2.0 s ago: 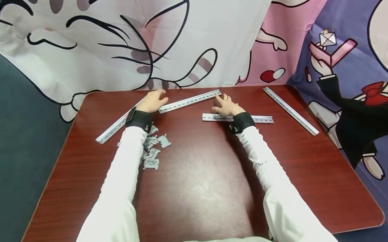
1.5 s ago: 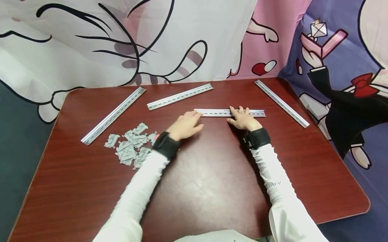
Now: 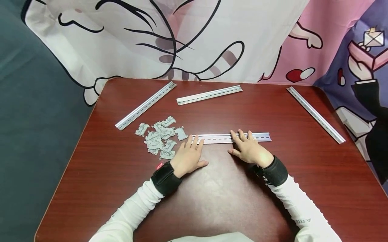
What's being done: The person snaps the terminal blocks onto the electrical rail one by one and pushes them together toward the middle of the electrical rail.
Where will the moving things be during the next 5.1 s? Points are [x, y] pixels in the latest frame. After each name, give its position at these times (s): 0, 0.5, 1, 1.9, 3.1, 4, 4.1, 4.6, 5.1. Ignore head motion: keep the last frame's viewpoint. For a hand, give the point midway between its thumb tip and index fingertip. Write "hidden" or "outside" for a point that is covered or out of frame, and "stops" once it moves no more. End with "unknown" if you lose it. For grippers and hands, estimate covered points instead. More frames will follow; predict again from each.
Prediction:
gray terminal block: [181, 133] [181, 133] [179, 131] hidden [268, 133] [267, 133] [267, 132] [264, 134] [264, 136]
right hand: [225, 140] [214, 136] [171, 133] [179, 123] [265, 132] [263, 133] [263, 133] stops

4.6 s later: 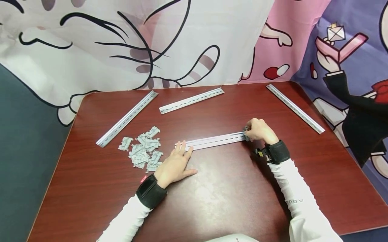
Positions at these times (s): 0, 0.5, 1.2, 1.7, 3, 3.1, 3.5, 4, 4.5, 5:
gray terminal block: [152, 144] [152, 144] [152, 144] [151, 143] [171, 141] [169, 142] [167, 140] [176, 126] [200, 140] [200, 139]
right hand: [242, 134] [243, 134] [171, 136] [146, 144] [169, 136] [166, 137] [160, 142] [171, 128] [194, 135] [196, 140]

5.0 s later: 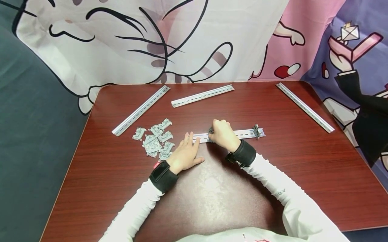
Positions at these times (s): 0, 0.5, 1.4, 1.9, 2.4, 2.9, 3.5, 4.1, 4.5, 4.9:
gray terminal block: [165, 124] [165, 124] [165, 124] [165, 124] [165, 124] [165, 124] [165, 124] [175, 119] [187, 123] [198, 127]
right hand: [207, 133] [209, 138] [207, 139] [207, 140] [206, 139] [174, 123] [161, 124] [172, 119] unknown

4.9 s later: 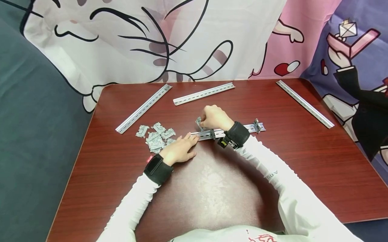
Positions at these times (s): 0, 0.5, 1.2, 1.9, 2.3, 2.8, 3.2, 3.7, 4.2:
gray terminal block: [257, 126] [257, 126] [257, 126] [257, 126] [257, 126] [258, 125] [257, 126] [249, 126] [243, 128]
gray terminal block: [199, 124] [203, 134] stops
right hand: [198, 124] [200, 131] [197, 132] [197, 132] [225, 118] [256, 126] [252, 126] [246, 126] [241, 127]

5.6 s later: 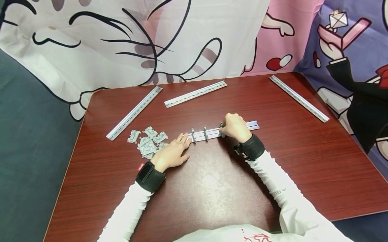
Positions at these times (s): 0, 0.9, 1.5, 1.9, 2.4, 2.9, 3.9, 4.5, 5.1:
gray terminal block: [206, 133] [206, 131] [214, 130] [217, 129] [218, 129] hidden hidden hidden hidden
gray terminal block: [193, 135] [193, 135] [193, 135] [193, 135] [193, 135] [195, 136] [201, 132] [208, 132] [213, 130]
right hand: [218, 130] [204, 133] [212, 132] [215, 131] [217, 131] [195, 131] [197, 135] [204, 134] [211, 133]

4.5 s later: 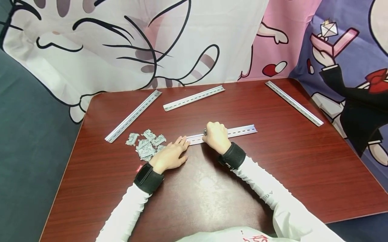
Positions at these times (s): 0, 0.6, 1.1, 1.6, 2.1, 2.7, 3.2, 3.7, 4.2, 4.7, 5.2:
slotted metal DIN rail: [219, 135] [219, 135] [219, 135] [219, 135] [219, 135] [219, 135] [219, 135] [219, 135] [223, 132] [227, 120] [231, 110]
gray terminal block: hidden hidden hidden hidden hidden hidden hidden hidden [223, 130] [229, 117] [233, 107]
gray terminal block: hidden hidden hidden hidden hidden hidden hidden hidden [221, 130] [227, 117] [231, 107]
gray terminal block: [206, 134] [211, 133] [213, 132] [213, 132] [214, 132] [215, 132] [216, 132] [218, 131] [219, 131] [225, 117] [229, 107]
right hand: [202, 136] [209, 135] [211, 134] [212, 135] [211, 135] [214, 131] [215, 135] [217, 134] [230, 132] [235, 121] [238, 111]

